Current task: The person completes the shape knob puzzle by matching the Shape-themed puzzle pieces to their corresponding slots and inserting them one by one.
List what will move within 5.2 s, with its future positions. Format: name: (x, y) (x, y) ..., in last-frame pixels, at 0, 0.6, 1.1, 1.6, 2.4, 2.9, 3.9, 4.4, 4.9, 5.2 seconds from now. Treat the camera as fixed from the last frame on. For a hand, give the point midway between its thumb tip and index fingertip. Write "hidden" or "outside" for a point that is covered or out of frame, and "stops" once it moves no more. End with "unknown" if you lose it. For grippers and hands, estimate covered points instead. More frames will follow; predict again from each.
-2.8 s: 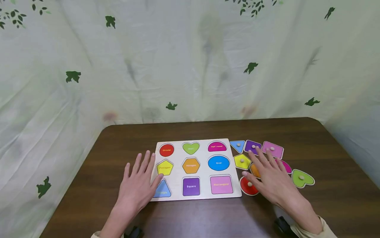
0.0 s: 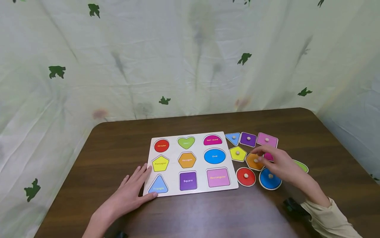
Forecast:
orange hexagon puzzle piece: (255, 161) (255, 161) (255, 161) (255, 161) (255, 160) (250, 158) (239, 155) (234, 153) (225, 153) (219, 153)
right hand: (249, 157) (249, 161) (249, 162) (248, 163) (249, 161) (244, 161) (234, 158) (228, 156) (218, 155) (213, 155)

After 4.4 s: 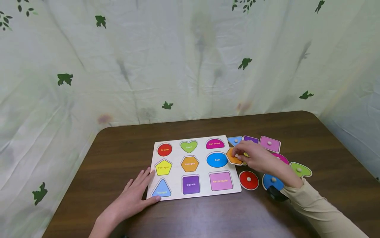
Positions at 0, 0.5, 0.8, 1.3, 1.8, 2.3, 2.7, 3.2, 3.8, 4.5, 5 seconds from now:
orange hexagon puzzle piece: (236, 156) (227, 156) (221, 156) (212, 157) (203, 158) (194, 161) (189, 164) stops
right hand: (230, 159) (221, 158) (216, 158) (206, 159) (197, 160) (189, 161) (183, 165) (183, 165) (187, 160) (204, 158) (218, 156)

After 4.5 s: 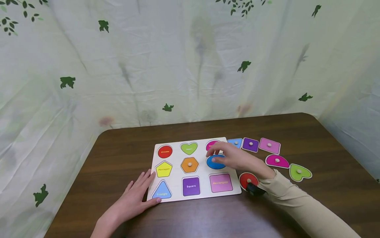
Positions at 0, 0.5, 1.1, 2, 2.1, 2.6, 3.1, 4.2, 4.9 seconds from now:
red circle puzzle piece: (249, 181) (249, 181) (249, 181) (249, 181) (249, 181) (249, 182) (248, 180) (241, 167) (233, 159)
right hand: (204, 159) (218, 158) (231, 165) (243, 181) (243, 182) (243, 183) (243, 182) (236, 169) (227, 162)

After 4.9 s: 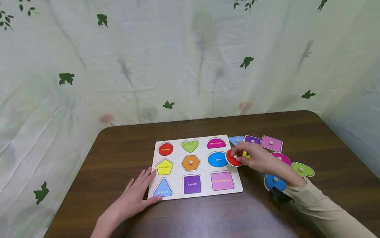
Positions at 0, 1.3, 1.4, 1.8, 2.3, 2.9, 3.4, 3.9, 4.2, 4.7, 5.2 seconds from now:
red circle puzzle piece: (235, 157) (215, 147) (214, 147) (207, 146) (197, 147) (187, 146) (177, 146) (168, 147) (166, 149) stops
right hand: (229, 160) (209, 150) (208, 149) (202, 148) (192, 149) (181, 147) (172, 146) (163, 148) (160, 148) (158, 150) (157, 148)

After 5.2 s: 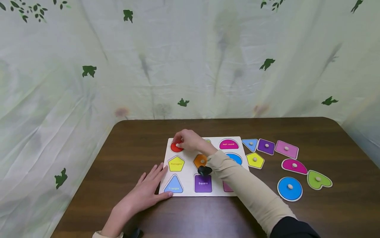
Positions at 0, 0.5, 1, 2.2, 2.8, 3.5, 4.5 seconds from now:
right hand: (170, 145) (171, 143) (180, 145) (212, 147) (227, 152) (251, 159) (297, 168)

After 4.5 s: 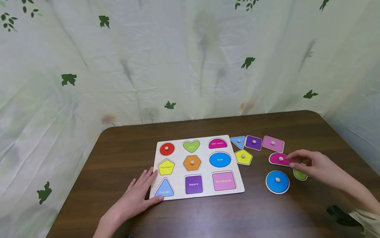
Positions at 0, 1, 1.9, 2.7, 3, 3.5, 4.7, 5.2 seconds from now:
green heart puzzle piece: (301, 173) (303, 172) (303, 173) (298, 174) (296, 174) (290, 170) (264, 161) (253, 157)
right hand: (283, 162) (296, 174) (297, 174) (291, 176) (290, 175) (285, 170) (257, 161) (248, 158)

